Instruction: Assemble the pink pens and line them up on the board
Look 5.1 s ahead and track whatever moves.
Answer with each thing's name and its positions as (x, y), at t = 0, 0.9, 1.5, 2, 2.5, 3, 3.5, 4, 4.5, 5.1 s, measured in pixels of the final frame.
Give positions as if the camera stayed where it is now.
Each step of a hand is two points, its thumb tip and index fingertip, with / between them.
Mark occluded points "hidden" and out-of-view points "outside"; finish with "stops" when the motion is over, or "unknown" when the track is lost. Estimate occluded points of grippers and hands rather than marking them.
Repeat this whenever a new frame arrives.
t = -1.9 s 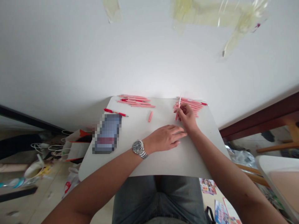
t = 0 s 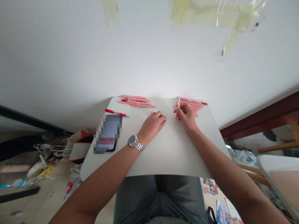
pink pen barrel with refill: (178, 111) (177, 111) (176, 112) (173, 114) (170, 117) stops
left hand: (166, 121)/(166, 123) (163, 121)/(163, 123) (161, 113)/(162, 112) (158, 109)/(156, 108) (155, 107)/(155, 107) (156, 107)/(155, 107) (157, 108)/(157, 107) (158, 110)/(156, 110) (160, 111)/(159, 110) (160, 111)/(159, 109)
right hand: (177, 108)/(178, 108) (176, 108)/(178, 108) (174, 110)/(175, 110) (170, 114)/(171, 114) (168, 117)/(168, 117) stops

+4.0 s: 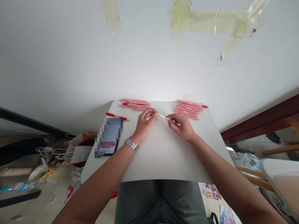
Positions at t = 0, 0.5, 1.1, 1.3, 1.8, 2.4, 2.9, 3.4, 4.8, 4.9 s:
pink pen tip section: hidden hidden hidden hidden hidden (151, 119) (152, 117) (153, 113) (152, 110) (153, 110)
left hand: (159, 114)/(157, 114) (160, 115)/(159, 113) (160, 115)/(160, 113) (160, 114)/(159, 113) (157, 113)/(158, 113) (152, 118)/(151, 116) (155, 117)/(153, 117) (158, 113)/(158, 113) (150, 107)/(150, 108) (151, 108)/(150, 108)

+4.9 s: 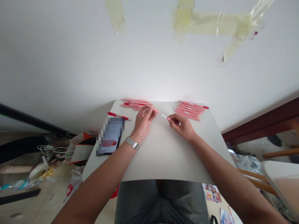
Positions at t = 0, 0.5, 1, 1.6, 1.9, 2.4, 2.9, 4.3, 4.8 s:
pink pen tip section: (154, 110) (159, 112) (161, 113) (162, 114) (162, 114) (162, 113) (160, 113) (157, 111) (157, 111)
left hand: (153, 107)/(152, 108) (157, 111)/(156, 111) (161, 113)/(159, 112) (162, 115)/(160, 114) (161, 114)/(161, 114) (161, 114)/(161, 113) (163, 116)/(164, 114) (161, 113)/(161, 113) (160, 114)/(161, 110)

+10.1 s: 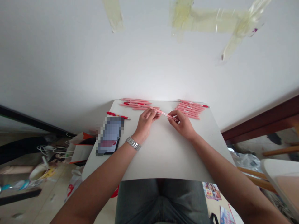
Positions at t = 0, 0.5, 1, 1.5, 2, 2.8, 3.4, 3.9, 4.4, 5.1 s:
pink pen barrel with refill: (169, 116) (167, 117) (167, 117) (166, 118) (165, 117) (172, 112) (178, 115) (175, 115) (174, 115) (172, 116)
pink pen tip section: (156, 110) (155, 110) (155, 110) (154, 110) (154, 109) (161, 115) (169, 123) (168, 126) (169, 128) (169, 129)
left hand: (156, 110)/(159, 110) (154, 108)/(158, 110) (155, 108)/(158, 110) (153, 108)/(157, 109) (153, 108)/(155, 108) (163, 116)/(159, 115) (171, 124)/(169, 123) (171, 125)/(171, 123) stops
right hand: (169, 119)/(169, 117) (168, 120)/(169, 119) (168, 120)/(169, 119) (167, 120)/(168, 118) (167, 121)/(168, 118) (181, 108)/(179, 109) (182, 106)/(180, 111) (178, 110)/(179, 105) (175, 113)/(176, 105) (172, 115)/(174, 107)

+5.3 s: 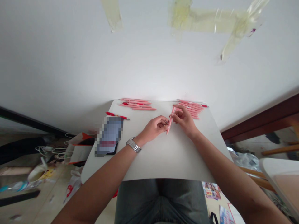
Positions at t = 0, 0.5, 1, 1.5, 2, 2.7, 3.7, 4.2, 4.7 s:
pink pen barrel with refill: (172, 116) (172, 116) (172, 115) (173, 114) (171, 110) (173, 109) (169, 117) (171, 114) (184, 110)
pink pen tip section: (168, 129) (168, 128) (168, 128) (166, 125) (166, 123) (171, 120) (160, 114) (163, 112) (177, 108)
left hand: (172, 127)/(170, 125) (172, 126)/(170, 124) (172, 126)/(170, 124) (170, 124)/(169, 122) (168, 121)/(167, 120) (162, 115)/(161, 114) (161, 113)/(159, 113) (161, 115)/(159, 114) (160, 116)/(160, 115)
right hand: (171, 115)/(173, 107) (171, 115)/(175, 107) (171, 115)/(175, 107) (173, 113)/(178, 103) (171, 116)/(170, 115) (172, 115)/(173, 115) (170, 119)/(168, 117) (174, 116)/(172, 116) (185, 110)/(184, 110)

